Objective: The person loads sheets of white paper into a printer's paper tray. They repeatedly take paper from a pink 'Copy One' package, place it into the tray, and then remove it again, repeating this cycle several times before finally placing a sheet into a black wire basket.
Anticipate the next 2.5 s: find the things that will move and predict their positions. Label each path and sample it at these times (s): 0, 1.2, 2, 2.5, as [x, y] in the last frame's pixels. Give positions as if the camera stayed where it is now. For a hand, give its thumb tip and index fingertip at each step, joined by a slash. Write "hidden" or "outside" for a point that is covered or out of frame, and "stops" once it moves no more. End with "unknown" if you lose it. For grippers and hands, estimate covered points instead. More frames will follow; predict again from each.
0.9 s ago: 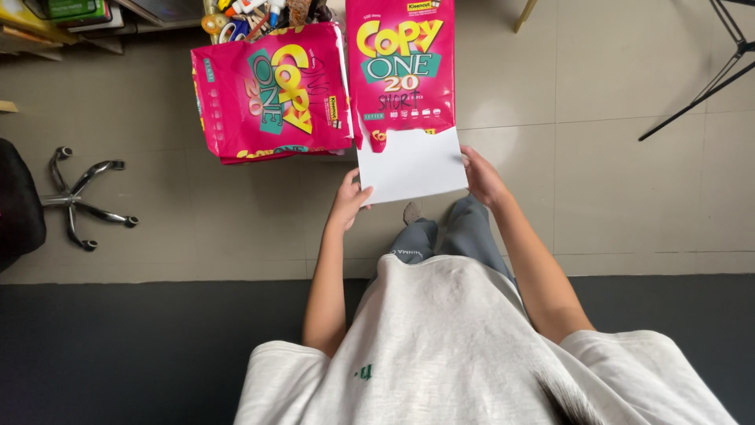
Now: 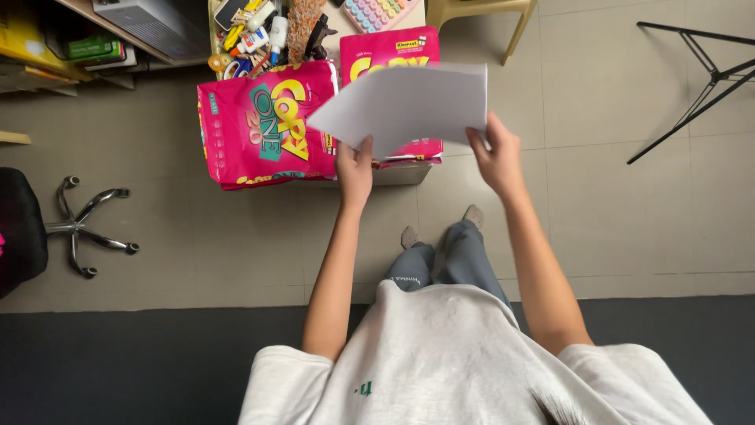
white paper sheets: [407, 104] outside outside outside
left hand: [371, 139]/[365, 131] [490, 21]/[481, 18] outside outside
right hand: [469, 129]/[475, 122] [584, 9]/[577, 14] outside outside

